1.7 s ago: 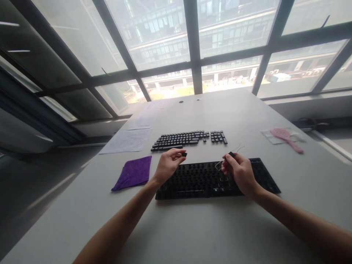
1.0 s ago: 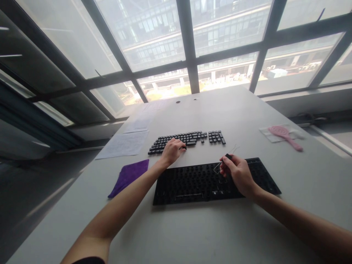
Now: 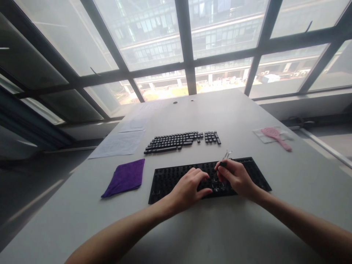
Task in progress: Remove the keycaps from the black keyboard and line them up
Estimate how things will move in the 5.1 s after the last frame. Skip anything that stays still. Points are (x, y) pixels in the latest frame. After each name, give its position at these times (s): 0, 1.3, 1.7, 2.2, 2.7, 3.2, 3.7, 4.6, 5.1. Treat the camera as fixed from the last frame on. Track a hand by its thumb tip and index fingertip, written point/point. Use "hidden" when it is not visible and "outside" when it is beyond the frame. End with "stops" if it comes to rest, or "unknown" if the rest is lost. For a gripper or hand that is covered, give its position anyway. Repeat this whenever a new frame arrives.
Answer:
wire keycap puller: (223, 164) (211, 189) (216, 182) (218, 178) (220, 170) (220, 171) (220, 171) (220, 171) (222, 167)
black keycap: hidden hidden hidden hidden hidden hidden (210, 186) (192, 160) (185, 149)
left hand: (211, 193)/(210, 182) (214, 197)/(209, 194) (213, 195)/(212, 192) (210, 192)/(212, 181) (208, 190)/(218, 183) (209, 189)/(215, 185) (208, 191)/(213, 185) (211, 195)/(218, 193) (187, 152)/(189, 149)
right hand: (219, 166)/(217, 170) (212, 191)/(209, 198) (214, 184)/(213, 189) (214, 182)/(212, 185) (216, 172)/(213, 173) (214, 175)/(213, 177) (214, 176)/(213, 176) (216, 172)/(215, 176) (217, 167)/(214, 175)

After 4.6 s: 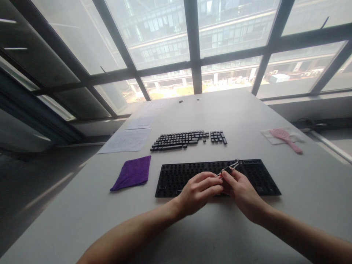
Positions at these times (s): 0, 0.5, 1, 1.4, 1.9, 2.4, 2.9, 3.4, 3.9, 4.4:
wire keycap puller: (227, 170) (229, 166) (229, 166) (233, 161) (226, 170) (221, 182) (226, 178) (233, 173) (230, 173) (233, 175)
black keycap: (199, 158) (192, 147) (189, 145) stops
left hand: (218, 194)/(225, 192) (194, 150)/(195, 148) (190, 147)/(192, 146) (189, 147)/(191, 143) (216, 185)/(222, 185) (214, 185)/(218, 188) (222, 194)/(221, 190) (225, 190)/(226, 187) (221, 190)/(223, 175) (219, 190)/(226, 180)
right hand: (223, 171)/(222, 175) (224, 166)/(221, 174) (225, 164)/(222, 173) (231, 159)/(227, 168) (223, 176)/(225, 180) (222, 187)/(225, 193) (224, 182)/(224, 188) (228, 178)/(227, 184) (226, 177)/(223, 181) (229, 178)/(226, 182)

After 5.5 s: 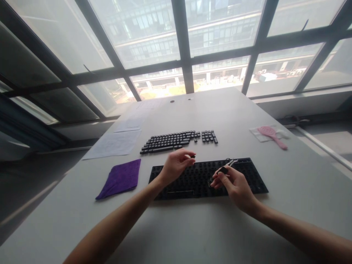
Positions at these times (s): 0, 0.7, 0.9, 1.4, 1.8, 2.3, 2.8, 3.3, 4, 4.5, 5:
wire keycap puller: (223, 170) (223, 170) (224, 170) (228, 167) (223, 172) (226, 180) (230, 176) (230, 179) (230, 169) stops
black keycap: (193, 156) (185, 147) stops
black keycap: hidden hidden hidden hidden hidden hidden hidden hidden (220, 186) (201, 160) (191, 145)
left hand: (197, 162)/(196, 156) (186, 148)/(187, 147) (185, 148)/(187, 147) (194, 156)/(198, 154) (219, 197)/(219, 189) (222, 195)/(220, 191) (221, 190)/(223, 184) (220, 193)/(223, 185) (219, 187)/(225, 188) (204, 163)/(203, 158) (192, 147)/(192, 146)
right hand: (218, 173)/(218, 177) (219, 173)/(218, 177) (219, 172)/(218, 177) (223, 171)/(222, 172) (221, 180)/(221, 185) (223, 184)/(222, 190) (225, 180)/(222, 185) (226, 181)/(223, 188) (225, 172)/(225, 177) stops

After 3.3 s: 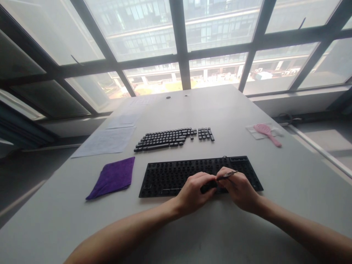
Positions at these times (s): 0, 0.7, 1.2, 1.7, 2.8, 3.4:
wire keycap puller: (226, 176) (226, 166) (226, 166) (225, 167) (224, 167) (228, 165)
black keycap: hidden (215, 184) (197, 157) (187, 142) (183, 143) (183, 142)
left hand: (216, 190)/(219, 182) (215, 185)/(220, 185) (200, 161)/(199, 156) (188, 144)/(188, 143) (186, 143)/(186, 143) (180, 137)/(180, 138)
right hand: (221, 179)/(219, 185) (221, 170)/(221, 175) (221, 168)/(221, 173) (221, 168)/(221, 172) (220, 169)/(220, 175) (224, 166)/(222, 171)

